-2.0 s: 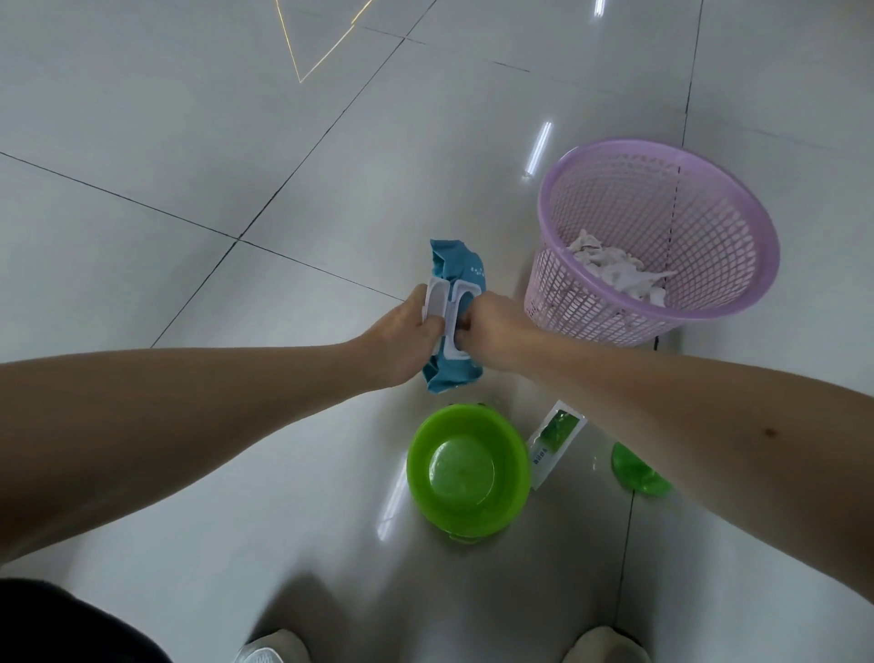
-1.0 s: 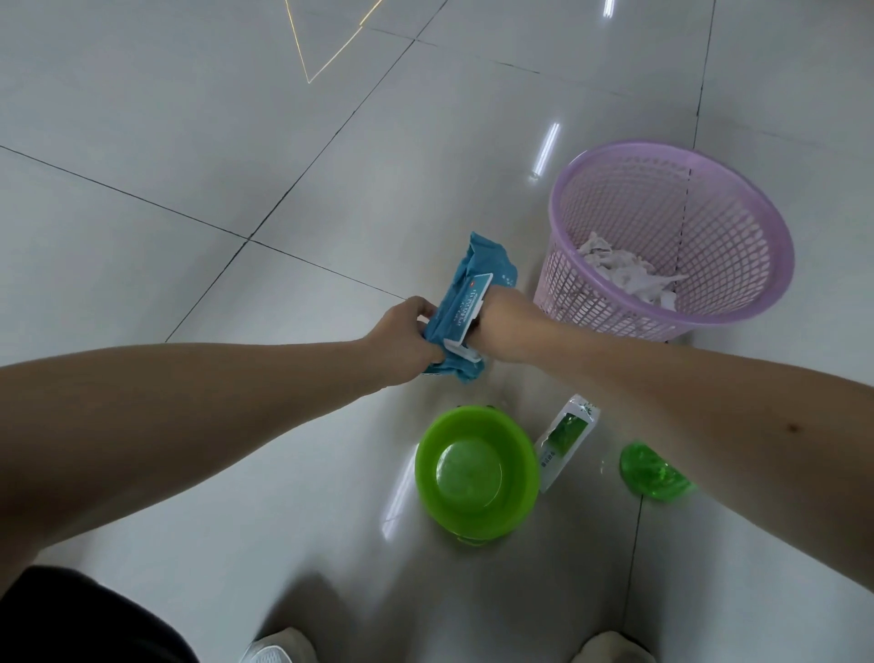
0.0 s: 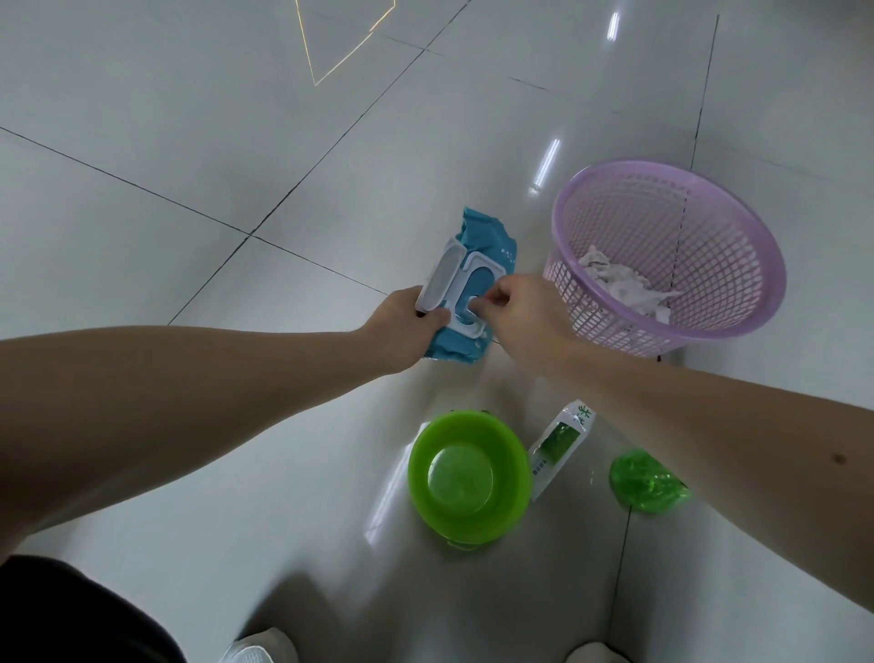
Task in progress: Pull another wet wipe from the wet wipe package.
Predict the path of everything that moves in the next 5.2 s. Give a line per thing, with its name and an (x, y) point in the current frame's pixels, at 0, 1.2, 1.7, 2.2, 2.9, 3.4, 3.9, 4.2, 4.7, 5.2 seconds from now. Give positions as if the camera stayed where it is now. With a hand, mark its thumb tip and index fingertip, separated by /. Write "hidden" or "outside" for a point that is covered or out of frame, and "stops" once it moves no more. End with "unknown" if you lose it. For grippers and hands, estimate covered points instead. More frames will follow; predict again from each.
blue wet wipe package: (471, 286) (473, 273) (475, 277) (478, 275) (465, 274) (463, 274) (463, 284) (439, 303) (432, 268) (448, 287)
white wet wipe: (472, 305) (473, 296) (480, 294) (485, 284) (481, 263) (497, 234) (485, 266) (457, 298) (463, 281) (456, 273)
left hand: (445, 309)/(449, 307) (445, 298)/(447, 304) (447, 302)/(450, 296) (450, 302)/(448, 304) (439, 284)/(432, 309) (440, 280)/(438, 299) (453, 309)/(432, 315) (425, 317)/(406, 332) (409, 291)/(401, 305) (431, 283)/(418, 307)
right hand: (471, 299)/(483, 307) (477, 285)/(484, 289) (494, 280)/(495, 291) (502, 258)/(507, 278) (509, 231)/(507, 250) (514, 226)/(514, 221) (490, 260)/(512, 260) (460, 299)/(470, 298) (481, 261)/(477, 262) (470, 263)/(478, 262)

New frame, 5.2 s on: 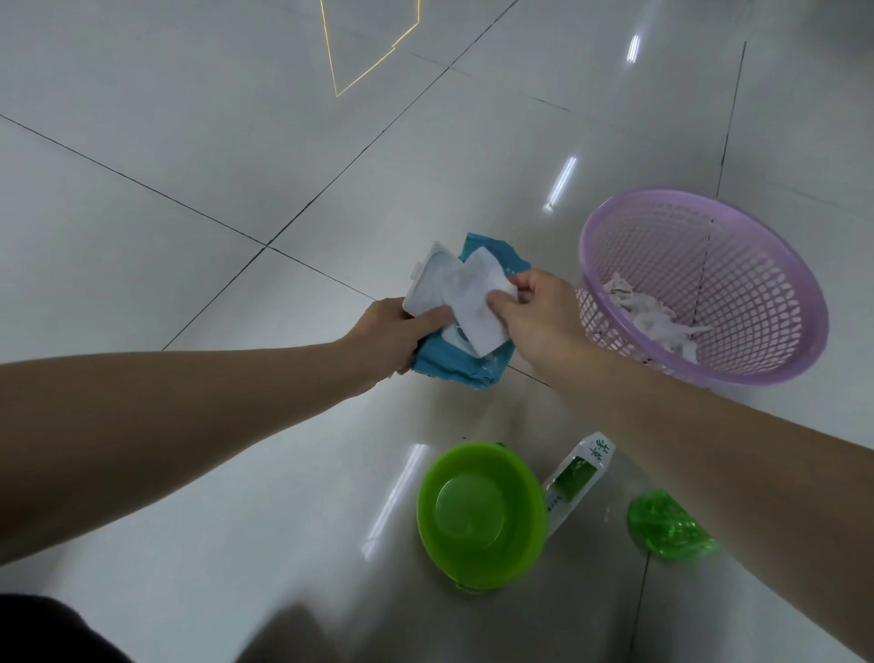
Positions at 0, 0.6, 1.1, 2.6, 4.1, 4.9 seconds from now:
blue wet wipe package: (468, 314) (470, 322) (461, 327) (467, 302) (400, 208) (456, 291)
white wet wipe: (477, 299) (471, 315) (465, 313) (466, 292) (487, 269) (479, 312)
extra white wet wipe: hidden hidden hidden hidden (405, 242) (446, 288)
left hand: (451, 309)/(435, 333) (448, 320)/(432, 337) (446, 316)/(428, 342) (442, 314)/(427, 329) (359, 212)/(350, 208) (434, 257)/(414, 306)
right hand: (491, 290)/(500, 289) (504, 301)/(502, 300) (496, 295)/(498, 303) (469, 314)/(473, 323) (528, 255)/(517, 231) (458, 288)/(454, 255)

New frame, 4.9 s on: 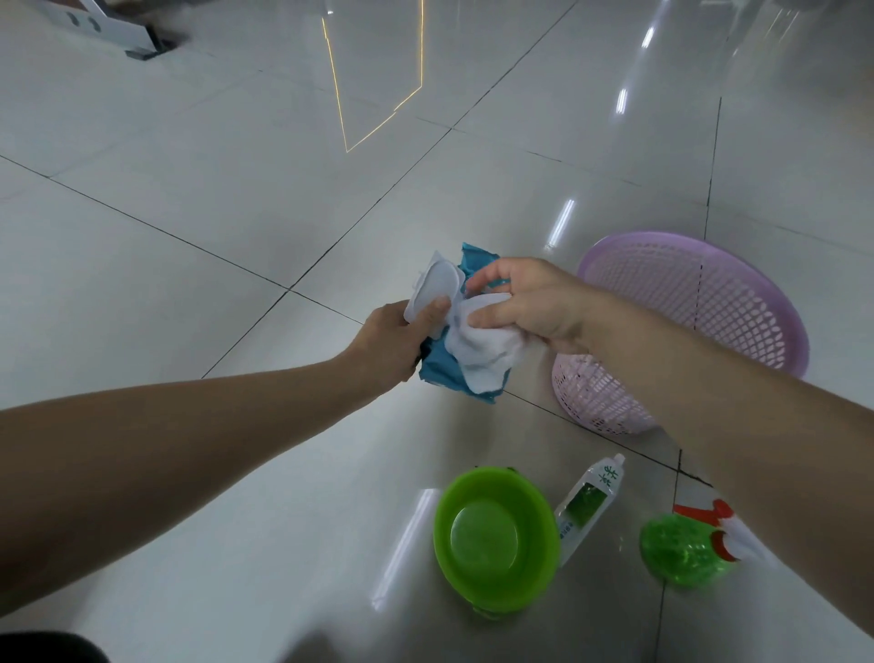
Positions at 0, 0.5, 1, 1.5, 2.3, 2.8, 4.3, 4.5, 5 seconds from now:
blue wet wipe package: (466, 324) (460, 324) (445, 313) (475, 328) (490, 326) (484, 337) (494, 369) (516, 379) (514, 405)
white wet wipe: (486, 342) (481, 341) (531, 325) (517, 302) (487, 379) (514, 334) (545, 423) (559, 431) (564, 445)
extra white wet wipe: (456, 321) (451, 308) (441, 304) (487, 319) (488, 341) (488, 355) hidden hidden hidden
left hand: (445, 295)/(428, 338) (432, 312)/(428, 329) (413, 302)/(411, 320) (443, 316)/(442, 336) (458, 325)/(458, 342) (447, 328)/(448, 347) (444, 350)/(446, 363) (469, 331)/(460, 371) (495, 402)/(486, 387)
right hand: (467, 322)/(462, 293) (463, 347)/(488, 317) (523, 305)/(506, 312) (498, 299)/(496, 306) (479, 348)/(473, 357) (485, 346)/(490, 338) (491, 394)/(488, 376) (497, 368)/(514, 374) (518, 401)/(519, 402)

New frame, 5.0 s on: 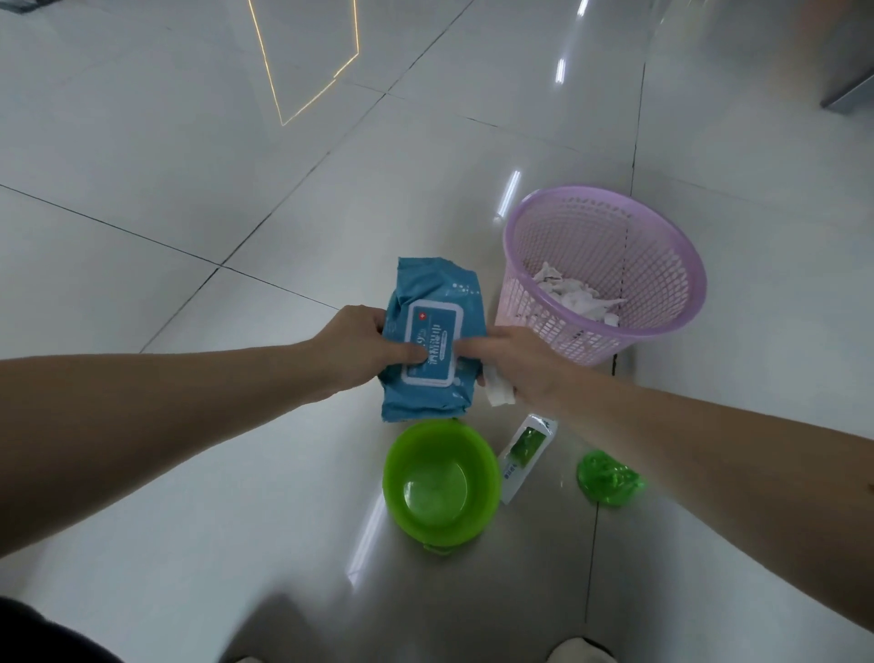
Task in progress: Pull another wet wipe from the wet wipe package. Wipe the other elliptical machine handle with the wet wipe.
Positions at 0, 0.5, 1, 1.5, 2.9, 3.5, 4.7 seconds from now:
blue wet wipe package: (433, 339) (432, 453) (405, 416) (405, 416) hidden hidden hidden
white wet wipe: (497, 387) (501, 418) (504, 446) hidden hidden hidden hidden
left hand: (430, 352)/(422, 339) (414, 450)/(394, 446) (379, 430)/(373, 406) unknown
right hand: (453, 350)/(454, 352) (459, 466)/(458, 443) (503, 466)/(506, 438) unknown

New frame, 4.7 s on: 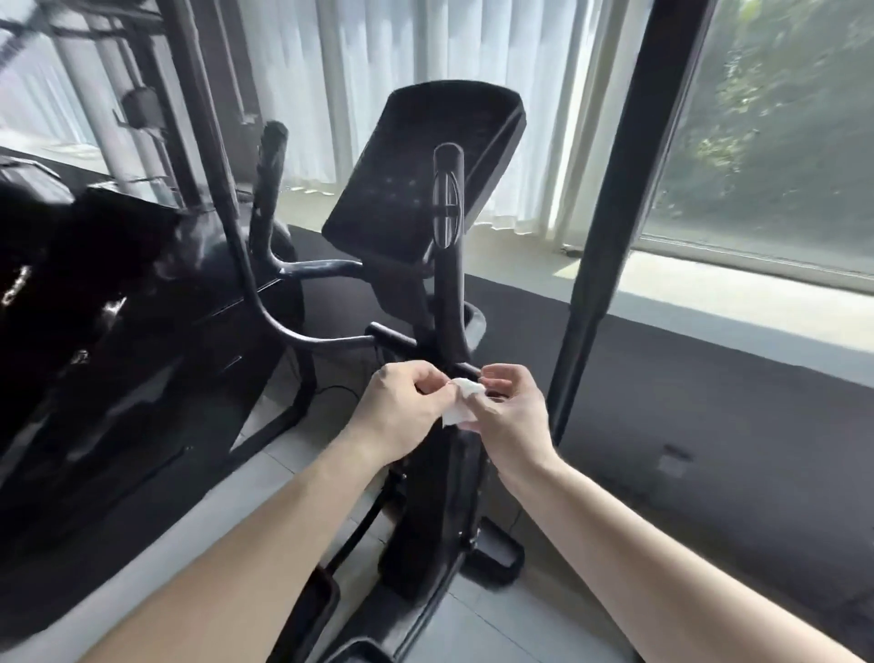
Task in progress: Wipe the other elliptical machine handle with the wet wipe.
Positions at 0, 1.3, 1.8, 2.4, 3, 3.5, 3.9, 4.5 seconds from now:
white wet wipe: (462, 402) (457, 291) (452, 284) (454, 310) (470, 350) (464, 351) (449, 273) (441, 271)
left hand: (458, 383)/(451, 394) (440, 248)/(438, 251) (432, 267)/(434, 266) (434, 298)/(435, 293) (435, 310)/(437, 302) (439, 310)/(442, 306) (436, 315)/(444, 317) (429, 308)/(433, 317)
right hand: (467, 391)/(475, 372) (459, 297)/(454, 294) (452, 291)/(447, 289) (453, 314)/(450, 314) (472, 351)/(467, 345) (465, 360)/(460, 357) (455, 280)/(450, 280) (448, 274)/(438, 271)

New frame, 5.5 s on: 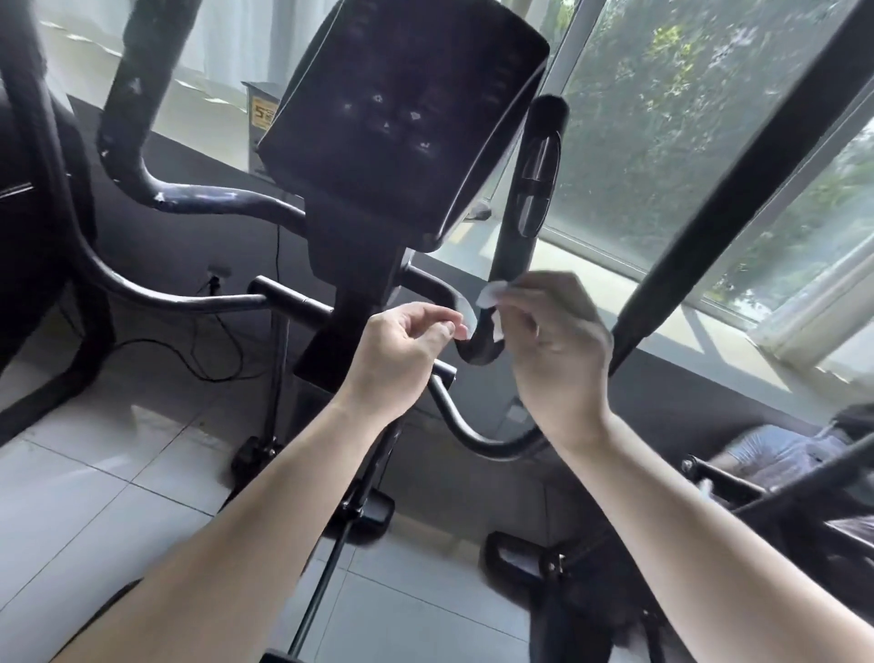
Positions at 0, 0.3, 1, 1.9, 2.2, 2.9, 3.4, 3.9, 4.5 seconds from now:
white wet wipe: (492, 299) (462, 344) (459, 316) (475, 340) (470, 376) (512, 313) (519, 308) (515, 332) (504, 348)
left hand: (446, 325)/(460, 324) (448, 336)/(457, 334) (454, 317)/(449, 318) (478, 343)/(472, 337) (477, 378)/(474, 374) (499, 304)/(498, 299) (495, 306)/(490, 302) (487, 327)/(491, 318) (490, 335)/(481, 335)
right hand: (511, 296)/(498, 296) (480, 346)/(471, 346) (531, 356)/(538, 319) (525, 367)/(520, 332) (504, 379)/(509, 365) (520, 314)/(515, 301) (520, 302)/(528, 290) (509, 342)/(515, 343) (512, 352)/(509, 336)

